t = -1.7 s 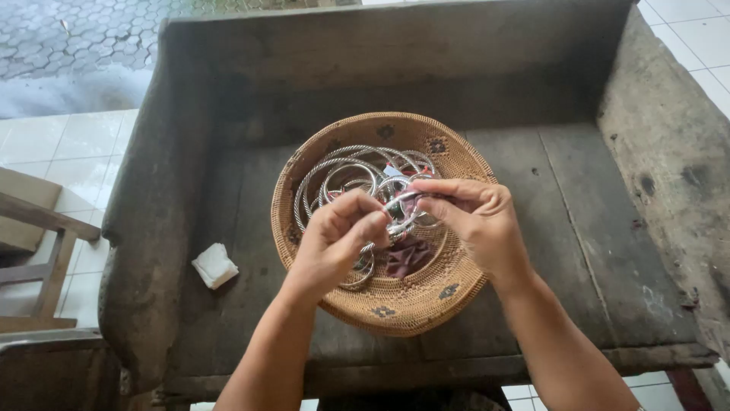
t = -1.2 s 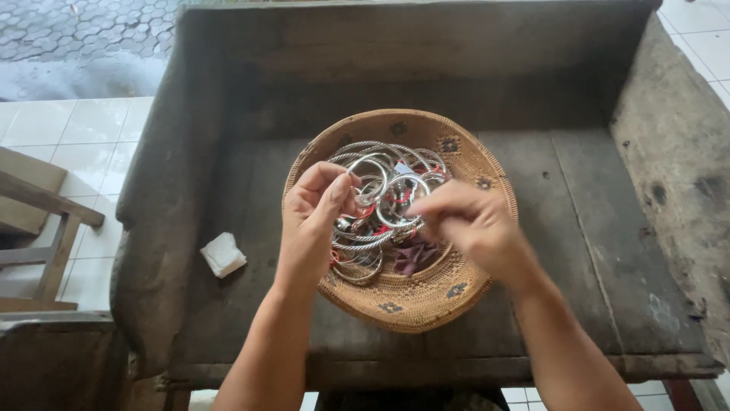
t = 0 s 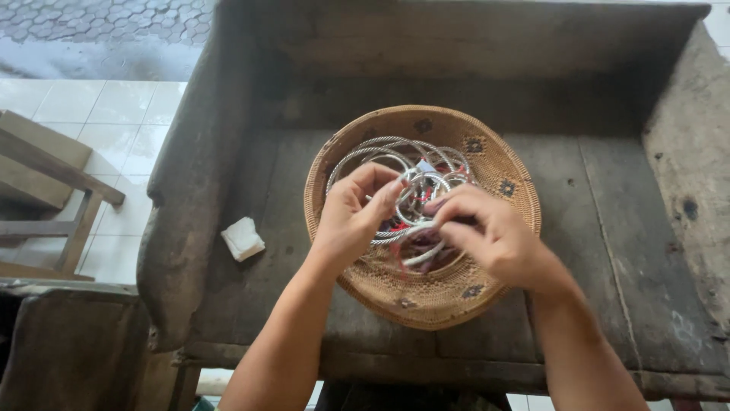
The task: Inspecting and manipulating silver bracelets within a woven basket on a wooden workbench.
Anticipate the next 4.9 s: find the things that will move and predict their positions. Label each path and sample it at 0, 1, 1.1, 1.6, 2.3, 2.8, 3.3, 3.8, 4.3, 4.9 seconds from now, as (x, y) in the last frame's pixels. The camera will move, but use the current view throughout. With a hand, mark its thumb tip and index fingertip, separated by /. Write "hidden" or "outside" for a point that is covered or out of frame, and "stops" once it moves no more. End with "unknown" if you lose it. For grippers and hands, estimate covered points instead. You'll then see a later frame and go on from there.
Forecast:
smooth silver bangle: (421, 244) (436, 203) (437, 203) (448, 209) (452, 213) (461, 212) (447, 213) (433, 209) (420, 206) (420, 204)
purple polishing cloth: hidden (495, 175) (470, 178) (473, 198) (479, 200) (485, 202) (480, 211) (458, 230) (443, 235) (439, 243)
left hand: (401, 185)/(406, 182) (425, 210)/(435, 220) (426, 212)/(437, 222) (436, 226)/(438, 237) (441, 230)/(445, 238) (445, 229)/(451, 247) (430, 218)/(440, 232) (413, 197)/(435, 171) (411, 197)/(425, 163) (438, 228)/(427, 162)
right hand: (440, 229)/(435, 228) (501, 180)/(487, 159) (470, 195)/(454, 173) (459, 191)/(442, 182) (455, 206)/(442, 184) (468, 195)/(457, 183) (463, 218)/(451, 203) (448, 244)/(444, 231) (429, 249)/(424, 237) (426, 248)/(422, 241)

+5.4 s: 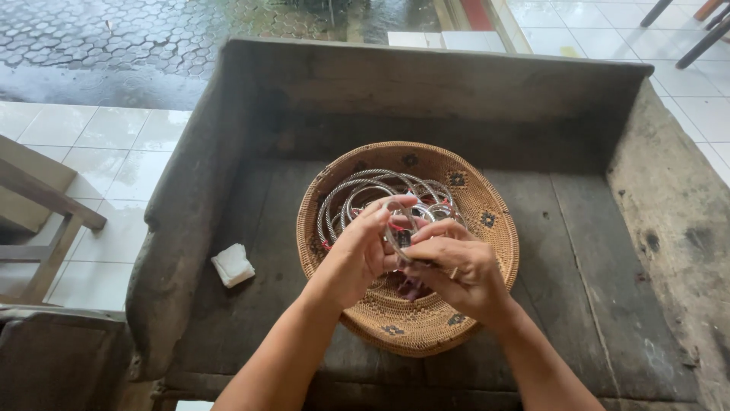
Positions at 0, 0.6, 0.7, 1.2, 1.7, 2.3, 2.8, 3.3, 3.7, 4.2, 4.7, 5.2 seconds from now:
left hand: (383, 210)/(411, 197) (419, 253)/(410, 201) (406, 234)/(408, 198) (395, 224)/(406, 197) (423, 253)/(408, 208) (384, 211)/(402, 199) (400, 217)/(408, 200) (380, 205)/(397, 203) (399, 216)/(410, 198) (420, 233)/(412, 204) (375, 198)/(406, 204) (401, 213)/(406, 200)

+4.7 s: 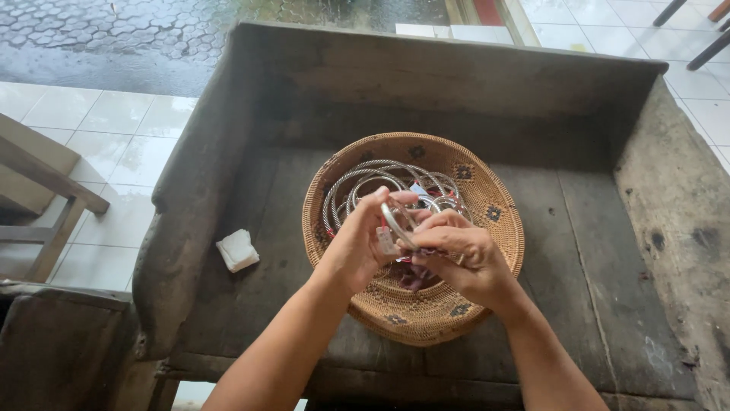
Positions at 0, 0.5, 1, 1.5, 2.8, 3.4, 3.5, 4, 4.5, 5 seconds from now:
smooth silver bangle: (398, 226) (407, 226) (408, 230) (409, 224) (398, 223) (405, 221) (414, 221) (448, 225) (450, 223) (453, 220)
purple polishing cloth: (424, 252) (429, 252) (427, 255) (430, 253) (421, 246) (433, 244) (440, 241) (469, 220) (459, 210) (449, 200)
left hand: (385, 189)/(415, 197) (410, 205)/(415, 192) (396, 199)/(419, 193) (415, 216)/(416, 193) (378, 186)/(419, 203) (427, 222)/(410, 203) (417, 215)/(411, 213) (426, 230)/(444, 237) (435, 234)/(443, 242) (443, 250)/(452, 252)
right hand: (412, 258)/(401, 245) (415, 260)/(410, 252) (418, 263)/(412, 254) (420, 261)/(410, 255) (411, 262)/(411, 229) (427, 248)/(419, 240) (438, 238)/(432, 231) (466, 207)/(457, 197) (437, 233)/(417, 214) (476, 213)/(459, 188)

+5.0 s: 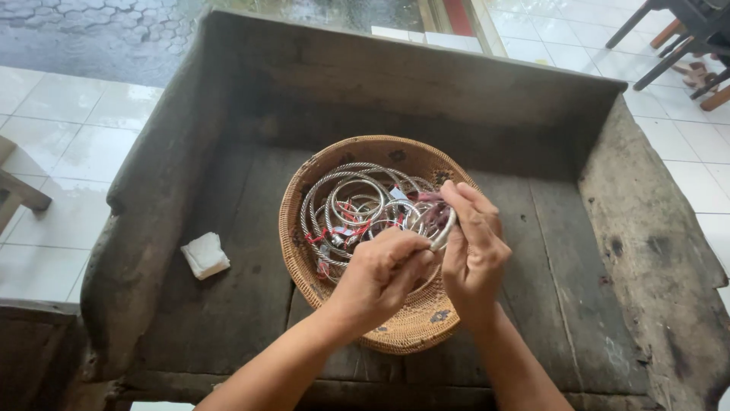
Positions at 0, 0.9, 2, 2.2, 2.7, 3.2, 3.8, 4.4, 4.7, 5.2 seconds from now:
smooth silver bangle: (437, 226) (422, 233) (425, 230) (424, 231) (429, 231) (433, 231) (441, 230) (434, 236) (429, 239) (447, 247)
purple polishing cloth: (433, 205) hidden (422, 207) (412, 208) (429, 212) (429, 213) (437, 217) (435, 225) (434, 229) (432, 237)
left hand: (427, 256)/(436, 258) (415, 246)/(424, 247) (414, 245)/(421, 252) (412, 241)/(418, 248) (418, 246)/(424, 260) (419, 251)/(417, 272) (431, 247)/(433, 255) (429, 252)/(421, 275) (425, 250)/(408, 269) (439, 280)/(430, 292)
right hand: (460, 219)/(443, 193) (447, 231)/(415, 208) (448, 223)/(420, 200) (442, 225)/(409, 201) (455, 212)/(426, 193) (445, 222)/(430, 194) (456, 222)/(439, 202) (455, 226)/(436, 207) (436, 238)/(426, 210) (434, 226)/(413, 220)

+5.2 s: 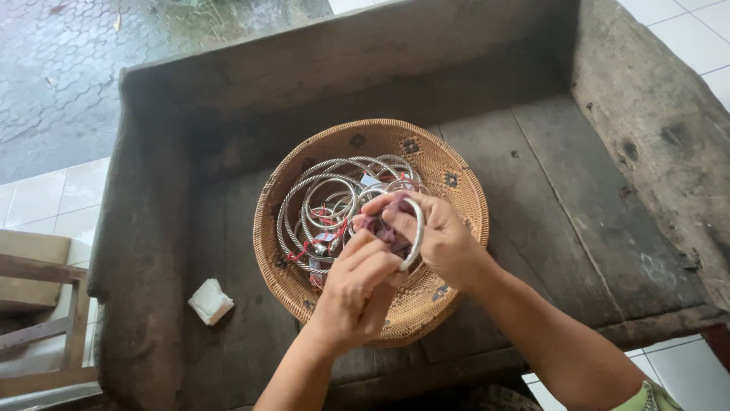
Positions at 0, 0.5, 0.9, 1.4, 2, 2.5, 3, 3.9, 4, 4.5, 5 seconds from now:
smooth silver bangle: (403, 233) (375, 233) (391, 233) (401, 242) (392, 240) (384, 239) (385, 224) (399, 234) (404, 233) (385, 234) (386, 235)
purple polishing cloth: (388, 226) (389, 217) (390, 210) (374, 229) (375, 227) (377, 225) (379, 225) (384, 226) (391, 227) (390, 224) (389, 220)
left hand: (400, 272)/(396, 286) (376, 246)/(382, 262) (388, 266)/(382, 284) (402, 281)/(396, 291) (371, 243)/(371, 273) (374, 271)/(365, 292) (378, 244)/(389, 263) (394, 271)/(382, 292) (399, 273)/(394, 286) (386, 257)/(377, 279) (381, 270)/(377, 289)
right hand: (384, 215)/(364, 215) (386, 253)/(358, 225) (400, 215)/(381, 192) (371, 232)/(350, 228) (388, 240)/(363, 213) (378, 220)/(359, 219) (396, 204)/(377, 191) (383, 216)/(360, 206) (371, 223)/(351, 224) (405, 221)/(382, 197) (394, 217)/(380, 196)

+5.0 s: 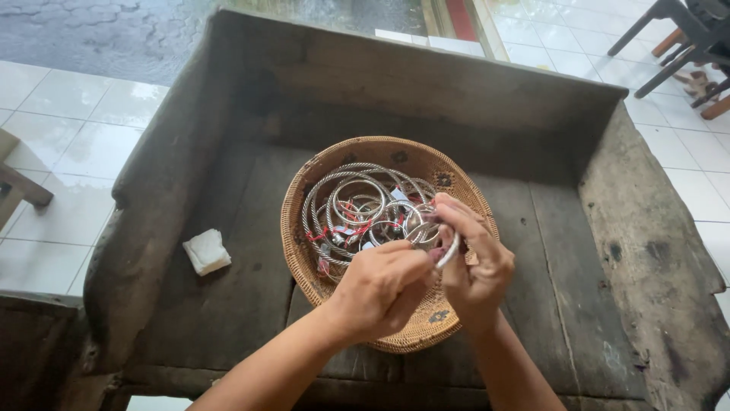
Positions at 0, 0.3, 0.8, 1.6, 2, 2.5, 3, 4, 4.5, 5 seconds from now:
smooth silver bangle: (437, 244) (456, 264) (449, 244) (434, 237) (423, 215) (403, 197) (432, 231) (431, 231) (443, 239) (432, 240)
purple polishing cloth: (439, 233) (431, 245) (449, 232) (427, 248) (444, 237) (454, 230) (421, 214) (428, 231) (437, 224) (436, 224)
left hand: (427, 274)/(417, 290) (437, 302)/(426, 310) (454, 285)/(439, 272) (427, 261)/(418, 283) (401, 240)/(405, 265) (382, 222)/(394, 251) (421, 267)/(419, 283) (420, 261)/(410, 284) (441, 264)/(425, 289) (418, 249)/(402, 276)
right hand: (445, 232)/(440, 209) (452, 237)/(415, 221) (454, 223)/(449, 200) (424, 245)/(403, 223) (441, 225)/(429, 211) (457, 214)/(430, 214) (441, 234)/(402, 208) (430, 239)/(400, 206) (446, 228)/(431, 211) (451, 242)/(433, 214)

